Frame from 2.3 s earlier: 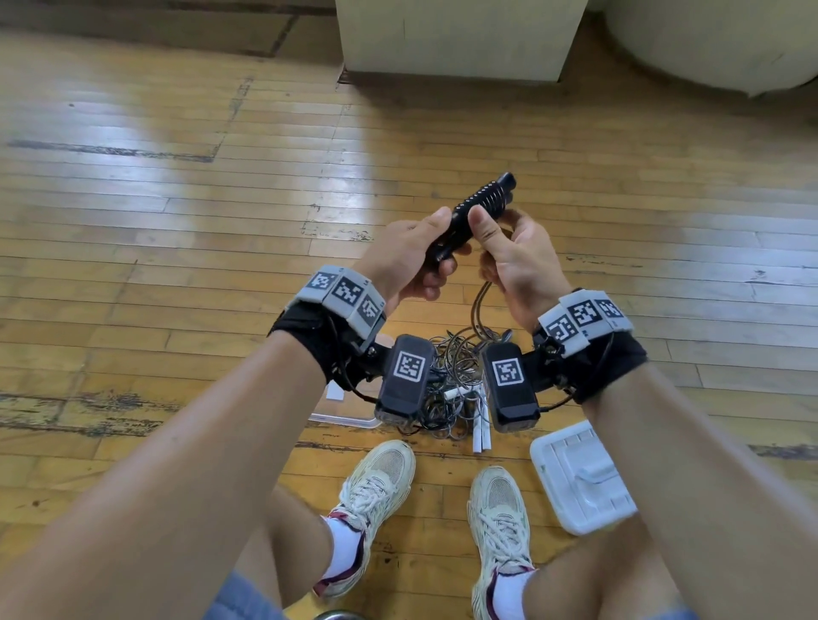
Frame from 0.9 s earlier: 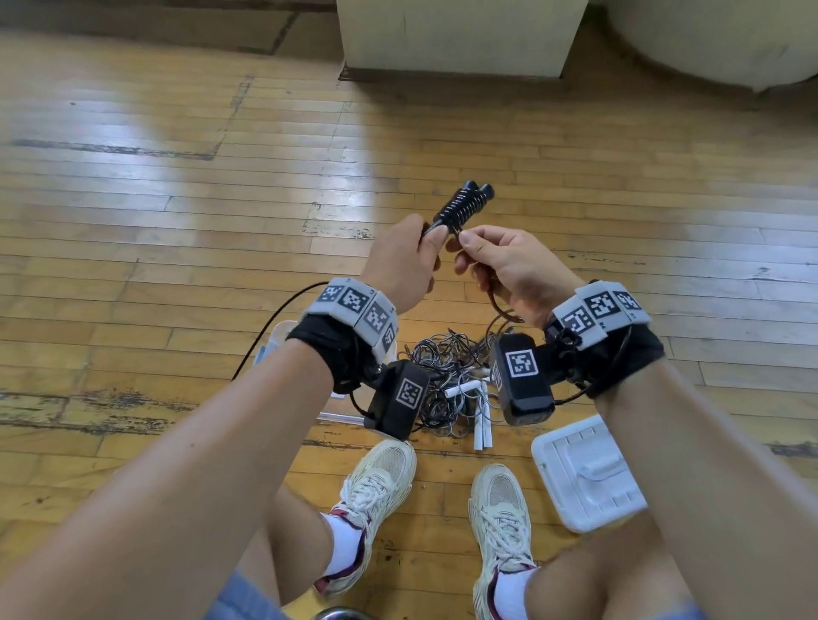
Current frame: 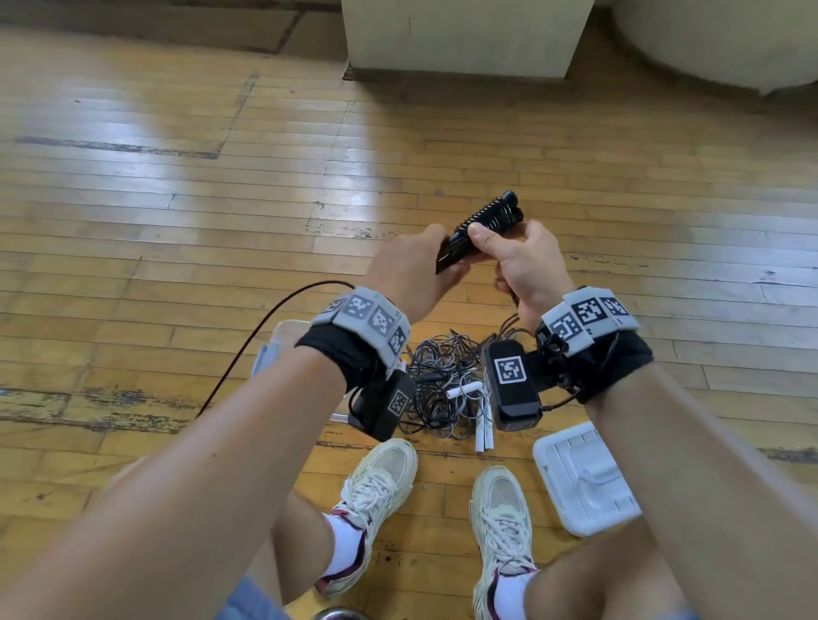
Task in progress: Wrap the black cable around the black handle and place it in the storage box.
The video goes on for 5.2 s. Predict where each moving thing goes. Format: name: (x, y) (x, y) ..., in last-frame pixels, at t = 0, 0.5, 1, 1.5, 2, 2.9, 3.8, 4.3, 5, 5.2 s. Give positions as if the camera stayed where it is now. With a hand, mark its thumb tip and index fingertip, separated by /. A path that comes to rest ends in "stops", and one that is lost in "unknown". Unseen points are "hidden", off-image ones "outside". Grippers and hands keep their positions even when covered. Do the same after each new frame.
black jump rope with black handles: (473, 231) (456, 229) (471, 207) (485, 212) (465, 209) (474, 257) (444, 240) (464, 256) (448, 237) (454, 241)
left hand: (465, 263)/(443, 254) (448, 239)/(422, 255) (450, 208)/(467, 239) (473, 257)/(453, 239) (450, 220)/(433, 247) (451, 276)/(471, 205) (457, 248)/(444, 226) (472, 267)/(476, 236) (459, 248)/(443, 221) (460, 259)/(456, 216)
right hand: (473, 221)/(492, 226) (468, 237)/(458, 258) (469, 217)/(465, 240) (475, 222)/(485, 222) (473, 220)/(475, 224) (476, 246)/(473, 271) (473, 251)/(460, 267) (474, 232)/(477, 268) (467, 242)/(459, 261) (472, 220)/(471, 251)

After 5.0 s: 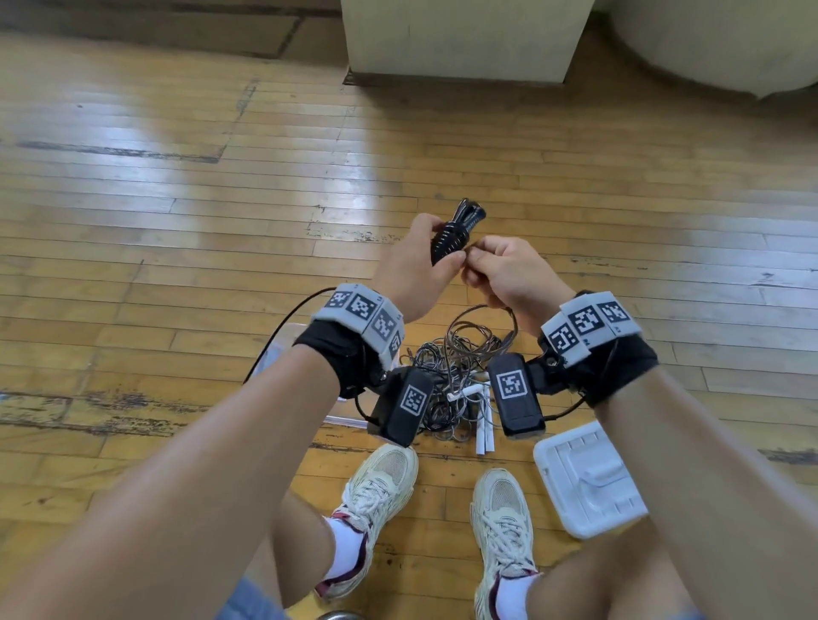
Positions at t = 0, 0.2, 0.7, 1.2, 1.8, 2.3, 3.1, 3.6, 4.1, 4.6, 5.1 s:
black jump rope with black handles: (449, 242) (455, 246) (451, 239) (442, 249) (450, 251) (442, 249) (458, 250) (445, 247) (452, 250) (465, 261) (457, 269)
left hand: (460, 252)/(444, 226) (461, 263)/(457, 221) (459, 248)/(445, 221) (449, 267)/(448, 229) (475, 275)/(466, 250) (449, 268)/(447, 246) (478, 269)/(464, 243) (445, 261)/(438, 225) (462, 267)/(457, 228) (448, 273)/(449, 244) (463, 250)/(470, 272)
right hand: (468, 246)/(460, 265) (473, 225)/(472, 256) (469, 248)/(457, 263) (464, 253)/(450, 273) (461, 225)/(473, 272) (466, 266)/(455, 279) (478, 227)/(467, 264) (472, 254)/(460, 272) (478, 243)/(473, 268) (464, 223)/(461, 272) (470, 230)/(475, 270)

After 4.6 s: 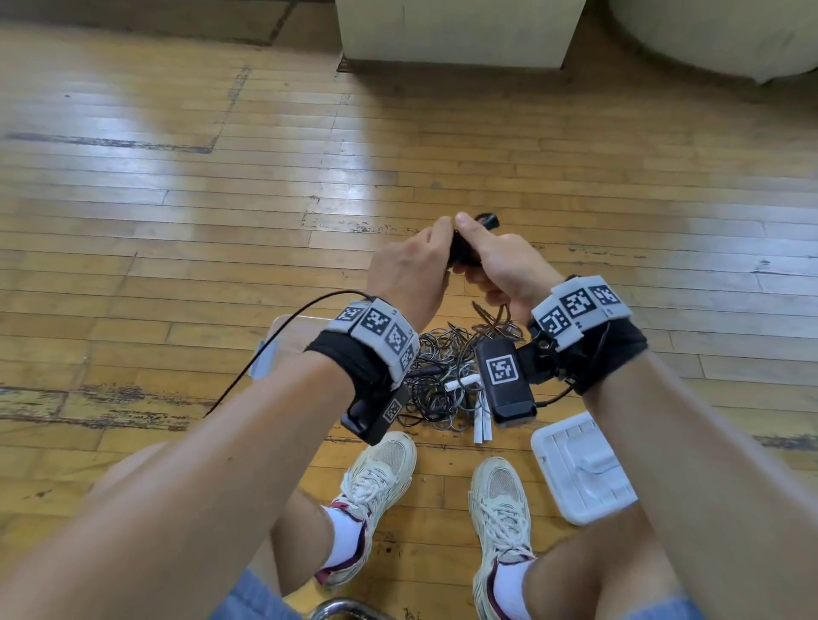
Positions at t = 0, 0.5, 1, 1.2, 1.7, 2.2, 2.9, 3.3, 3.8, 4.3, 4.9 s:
black jump rope with black handles: (460, 248) (453, 256) (439, 214) (435, 223) (430, 226) (438, 232) (462, 256) (448, 256) (434, 242) (452, 255) (449, 256)
left hand: (443, 260)/(444, 231) (458, 237)/(466, 260) (445, 219)/(444, 208) (448, 233)/(439, 206) (444, 236)/(436, 205) (446, 244)/(439, 207) (450, 270)/(453, 240) (465, 243)/(462, 247) (457, 257)/(442, 224) (459, 273)/(459, 227) (447, 273)/(444, 237)
right hand: (459, 209)/(456, 259) (465, 216)/(471, 257) (473, 239)/(458, 258) (465, 245)/(455, 263) (461, 243)/(452, 245) (469, 249)/(459, 262) (464, 221)/(467, 262) (466, 218)/(459, 255) (470, 257)/(456, 266) (469, 228)/(468, 260) (465, 228)/(461, 262)

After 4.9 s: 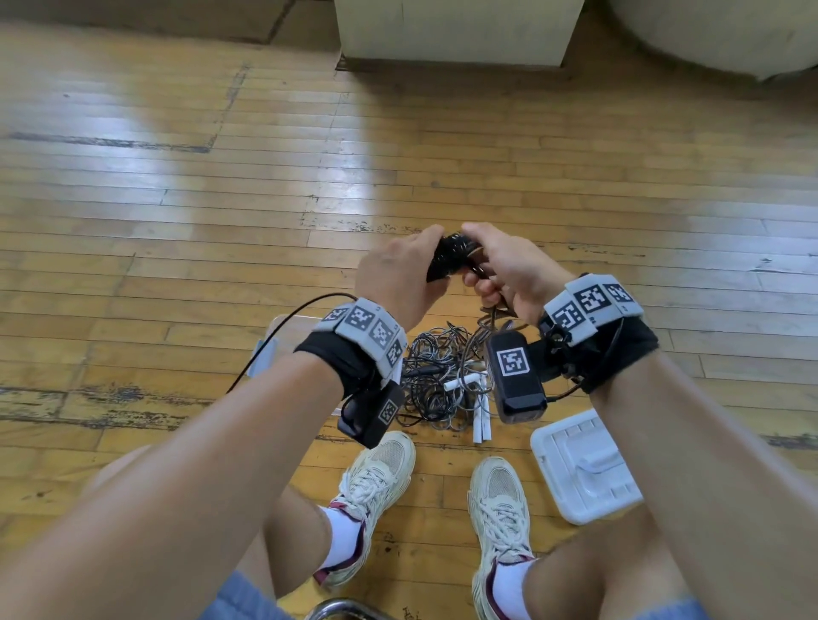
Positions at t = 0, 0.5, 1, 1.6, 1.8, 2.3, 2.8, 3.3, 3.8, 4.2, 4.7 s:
black jump rope with black handles: (446, 256) (446, 258) (434, 251) (443, 262) (438, 259) (409, 229) (351, 225) (428, 239) (446, 248) (434, 245) (438, 253)
left hand: (445, 273)/(441, 237) (463, 265)/(468, 234) (447, 258)/(451, 222) (466, 285)/(457, 238) (466, 278)/(457, 249) (436, 232)/(421, 225) (377, 226)/(358, 223) (452, 259)/(437, 235) (469, 269)/(460, 242) (441, 259)/(438, 230) (432, 266)/(439, 230)
right hand: (462, 228)/(458, 262) (465, 227)/(456, 257) (465, 263)/(454, 274) (466, 246)/(456, 262) (466, 250)/(456, 264) (472, 278)/(476, 268) (520, 274)/(527, 292) (473, 312)/(504, 229) (469, 253)/(463, 270) (462, 247)/(454, 265) (444, 223)/(444, 265)

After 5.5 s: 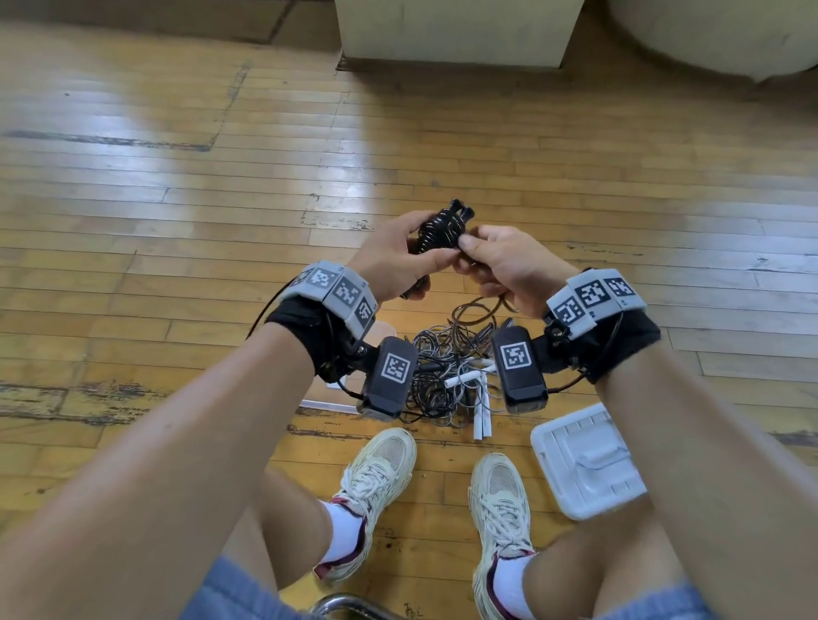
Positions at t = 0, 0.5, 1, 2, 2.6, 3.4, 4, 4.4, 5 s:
black jump rope with black handles: (437, 238) (437, 243) (447, 249) (458, 248) (429, 236) (448, 249) (430, 222) (455, 245) (441, 227)
left hand: (451, 253)/(452, 222) (451, 259)/(441, 218) (468, 268)/(451, 237) (459, 259)/(457, 218) (443, 256)/(434, 220) (457, 229)/(464, 244) (444, 232)/(437, 222) (453, 261)/(449, 218) (452, 246)/(450, 228)
right hand: (460, 239)/(451, 254) (456, 249)/(448, 268) (463, 211)/(458, 251) (465, 224)/(464, 256) (464, 251)/(453, 261) (472, 208)/(468, 241) (463, 241)/(446, 256) (459, 209)/(458, 251) (462, 232)/(454, 261)

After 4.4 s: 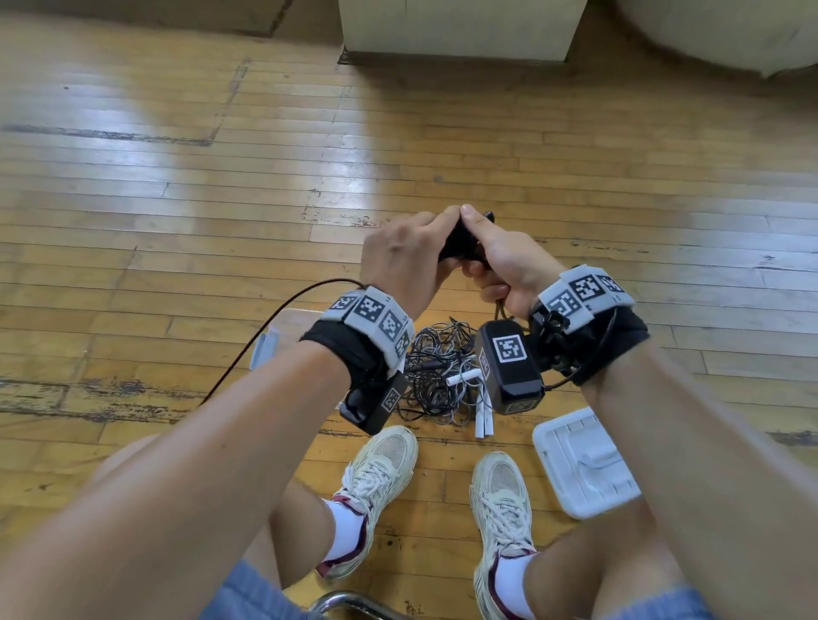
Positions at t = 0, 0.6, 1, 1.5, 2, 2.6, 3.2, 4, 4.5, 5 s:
black jump rope with black handles: (459, 243) (444, 224) (460, 235) (442, 242) (442, 244) (431, 249) (445, 260) (445, 257) (451, 252) (438, 257)
left hand: (457, 258)/(453, 215) (455, 243)/(454, 225) (459, 236)/(465, 227) (453, 260)/(437, 226) (440, 259)/(444, 220) (440, 225)/(446, 232) (451, 234)/(465, 229) (451, 229)/(462, 233) (461, 205)/(469, 237) (450, 210)/(453, 245)
right hand: (463, 206)/(461, 249) (466, 229)/(458, 258) (477, 254)/(464, 265) (469, 263)/(462, 258) (468, 250)/(459, 244) (456, 253)/(452, 232) (510, 177)/(518, 178) (509, 186)/(495, 196) (493, 194)/(504, 204) (479, 218)/(480, 214)

